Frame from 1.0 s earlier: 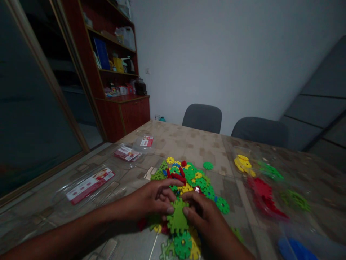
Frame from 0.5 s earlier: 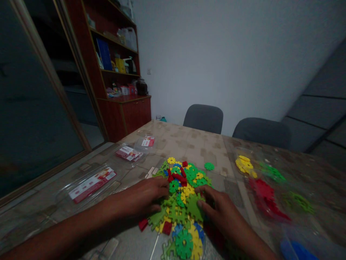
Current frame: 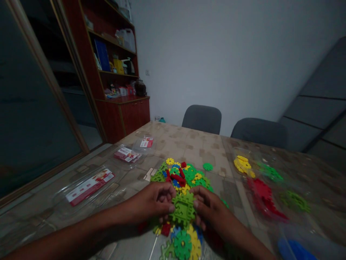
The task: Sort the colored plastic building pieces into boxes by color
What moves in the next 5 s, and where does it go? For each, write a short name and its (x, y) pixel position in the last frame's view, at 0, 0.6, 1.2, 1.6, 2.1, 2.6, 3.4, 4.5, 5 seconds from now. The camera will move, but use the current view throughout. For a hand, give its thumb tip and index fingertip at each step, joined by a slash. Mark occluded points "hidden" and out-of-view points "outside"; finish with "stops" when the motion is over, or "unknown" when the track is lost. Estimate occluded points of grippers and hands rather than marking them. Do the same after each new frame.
olive green square pieces: (183, 208) (183, 213) (192, 204) (220, 194) (251, 184) (301, 205) hidden hidden hidden
left hand: (176, 210)/(171, 203) (172, 206)/(170, 208) (169, 200)/(175, 207) (168, 200)/(176, 207) (165, 197)/(175, 201) (164, 189)/(174, 194) (164, 190)/(174, 193) (152, 184)/(160, 182) (149, 225)/(166, 207)
right hand: (190, 198)/(189, 200) (187, 198)/(189, 211) (200, 207)/(191, 193) (215, 208)/(204, 202) (255, 187)/(248, 177) (312, 212)/(297, 199) unknown

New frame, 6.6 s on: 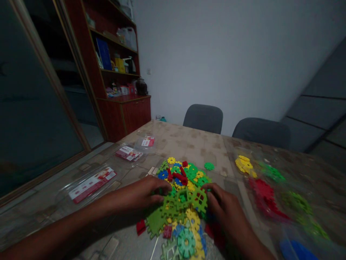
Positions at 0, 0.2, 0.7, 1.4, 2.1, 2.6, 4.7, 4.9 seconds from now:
olive green lattice pieces: (198, 200) (207, 200) (181, 201) (179, 204) (167, 213) (171, 213) (176, 211) (181, 211)
left hand: (161, 201)/(169, 201) (163, 201)/(170, 199) (153, 224)/(171, 196) (155, 214)/(164, 202) unknown
right hand: (207, 193)/(201, 197) (213, 190)/(205, 193) (187, 215)/(182, 189) (184, 221)/(182, 198) (169, 234)/(168, 205) (177, 234)/(174, 202) (180, 233)/(177, 206) (186, 233)/(183, 203)

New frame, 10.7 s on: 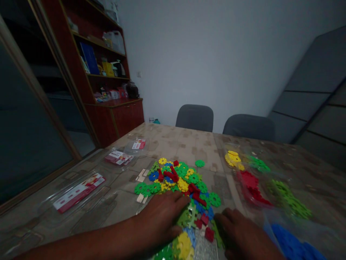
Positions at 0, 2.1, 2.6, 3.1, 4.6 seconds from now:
right hand: (239, 249)/(214, 223) (284, 188)/(280, 179) (276, 180)/(286, 183) (275, 183)/(283, 186) (183, 197)/(175, 185)

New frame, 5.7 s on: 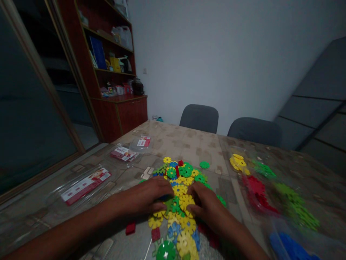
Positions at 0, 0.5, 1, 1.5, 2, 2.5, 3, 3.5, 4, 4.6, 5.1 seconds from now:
yellow gear pieces: (186, 202) (188, 202) (186, 200) (188, 201) (194, 201) (186, 220) (178, 216) (180, 208) (248, 152) (236, 161) (236, 161)
left hand: (170, 210)/(175, 203) (155, 216)/(162, 207) (171, 243)/(174, 241) outside/(192, 238) (174, 231)/(175, 223) (164, 218)/(168, 213) (164, 219)/(169, 213) (169, 213)/(172, 204) (171, 194)/(175, 190) (164, 195)/(166, 198) (161, 201)/(163, 200)
right hand: (193, 209)/(189, 199) (191, 211)/(186, 197) (187, 210)/(182, 199) (189, 209)/(184, 200) (198, 208)/(186, 197) (195, 233)/(186, 217) (190, 229)/(187, 218) (184, 220)/(178, 208) (243, 152)/(244, 151) (236, 163)/(231, 161) unknown

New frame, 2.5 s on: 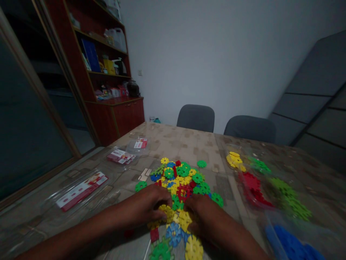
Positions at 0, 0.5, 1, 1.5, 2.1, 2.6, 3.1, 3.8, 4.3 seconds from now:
yellow gear pieces: (185, 220) (177, 216) (178, 208) (244, 149) (231, 158) stops
yellow gear piece: hidden hidden hidden hidden (154, 220) (154, 220) (154, 220) (160, 218) (161, 210)
left hand: (162, 218)/(166, 213) (163, 219)/(167, 213) (167, 213)/(170, 204) (168, 194)/(173, 190) (162, 195)/(164, 199) (160, 202)/(161, 201) (169, 213)/(174, 202) (159, 229)/(168, 214) (160, 222)/(165, 208)
right hand: (194, 231)/(184, 216) (189, 227)/(185, 217) (182, 220)/(176, 207) (239, 150)/(240, 148) (231, 160)/(226, 159) unknown

